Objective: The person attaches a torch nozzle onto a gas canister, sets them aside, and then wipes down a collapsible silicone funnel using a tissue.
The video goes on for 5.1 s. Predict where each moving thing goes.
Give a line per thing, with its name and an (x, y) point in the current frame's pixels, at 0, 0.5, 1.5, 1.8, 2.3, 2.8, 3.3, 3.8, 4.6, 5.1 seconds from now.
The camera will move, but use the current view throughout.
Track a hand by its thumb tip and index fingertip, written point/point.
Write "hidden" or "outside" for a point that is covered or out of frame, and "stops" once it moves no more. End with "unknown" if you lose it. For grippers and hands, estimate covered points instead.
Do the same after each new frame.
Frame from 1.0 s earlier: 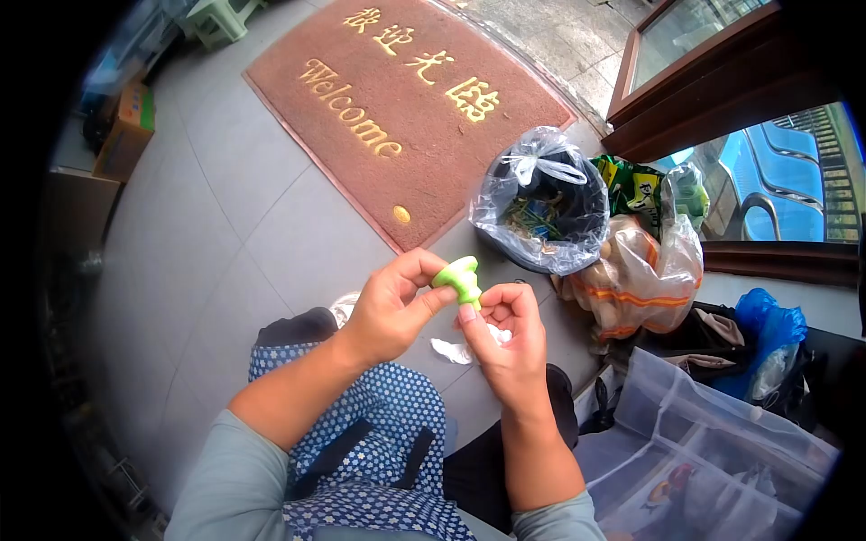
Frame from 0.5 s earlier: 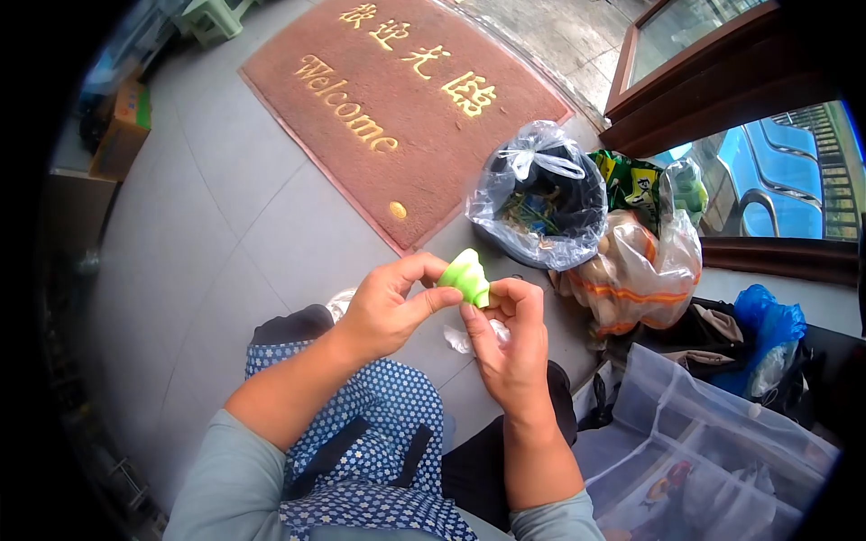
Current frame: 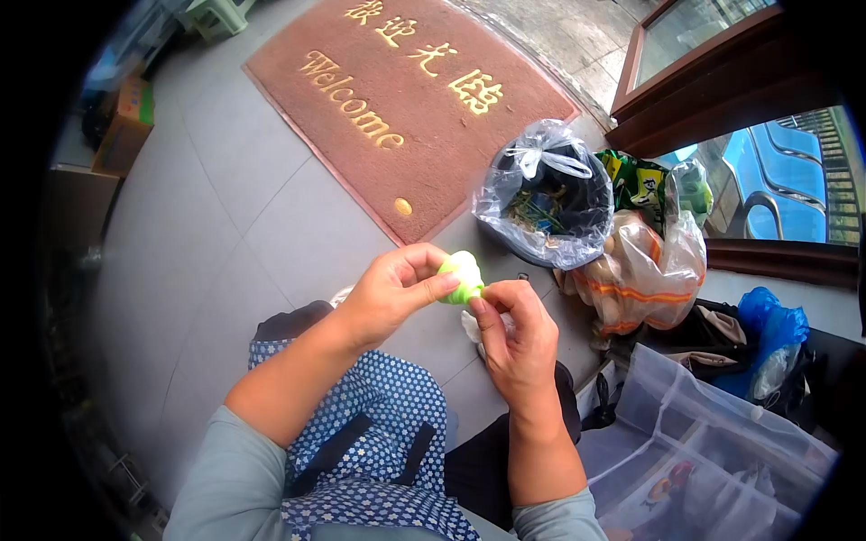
green silicone funnel: (461, 277) (467, 280) (468, 317) (467, 301) (453, 264) (454, 272) (468, 279) (478, 279) (459, 269) (458, 272)
crumpled white tissue: (478, 329) (478, 342) (490, 346) (512, 300) (525, 276) (536, 270) (509, 275) (455, 306) (469, 309) (490, 289)
left hand: (455, 279)/(464, 274) (449, 276)/(459, 270) (465, 299)/(472, 306) (459, 283)/(468, 292) (445, 271)/(452, 257) (449, 277)/(453, 265) (458, 290)/(461, 277) (456, 287)/(456, 275) (456, 287)/(453, 277) (448, 274)/(444, 266)
right hand: (472, 305)/(488, 294) (494, 299)/(504, 293) (489, 306)/(490, 300) (527, 283)/(528, 273) (550, 270)/(551, 259) (526, 260)/(518, 264) (506, 280)/(512, 269) (459, 295)/(460, 286) (477, 308)/(470, 294) (484, 295)/(490, 281)

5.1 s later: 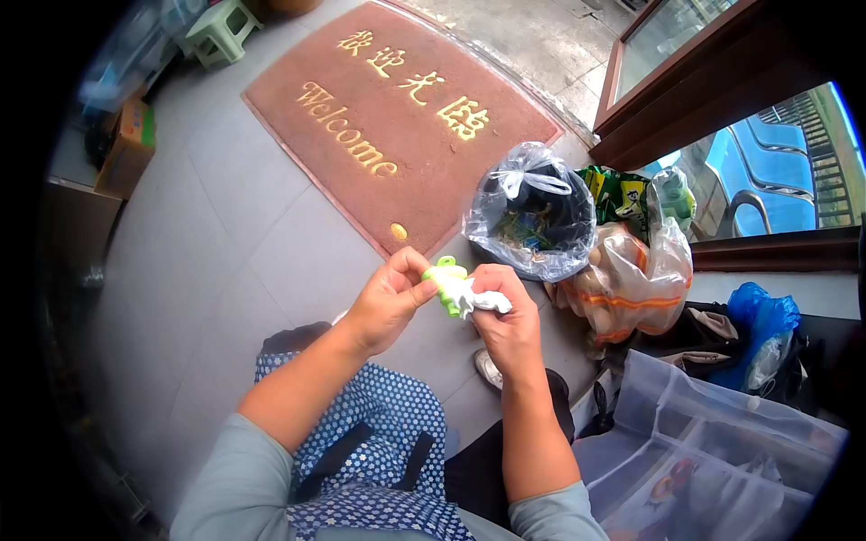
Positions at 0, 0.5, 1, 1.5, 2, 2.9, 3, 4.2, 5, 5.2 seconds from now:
green silicone funnel: (445, 283) (460, 303) (459, 303) (453, 306) (448, 308) (458, 296) (459, 293) (464, 306) (459, 283) (456, 277)
crumpled white tissue: (475, 298) (489, 283) (504, 288) (462, 306) (455, 304) (505, 294) (504, 293) (495, 319) (512, 300) (516, 299)
left hand: (437, 285)/(433, 278) (448, 309)/(444, 298) (447, 308)/(443, 295) (454, 307)/(451, 296) (445, 305)/(444, 297) (459, 316)/(456, 270) (462, 314)/(456, 266) (448, 311)/(466, 285) (442, 287)/(458, 261) (438, 282)/(454, 256)
right hand: (471, 303)/(474, 290) (484, 294)/(486, 278) (499, 288)/(501, 277) (482, 307)/(472, 288) (476, 307)/(459, 285) (482, 293)/(483, 284) (485, 291)/(483, 284) (493, 324)/(493, 303) (522, 295)/(519, 277) (523, 296)/(522, 281)

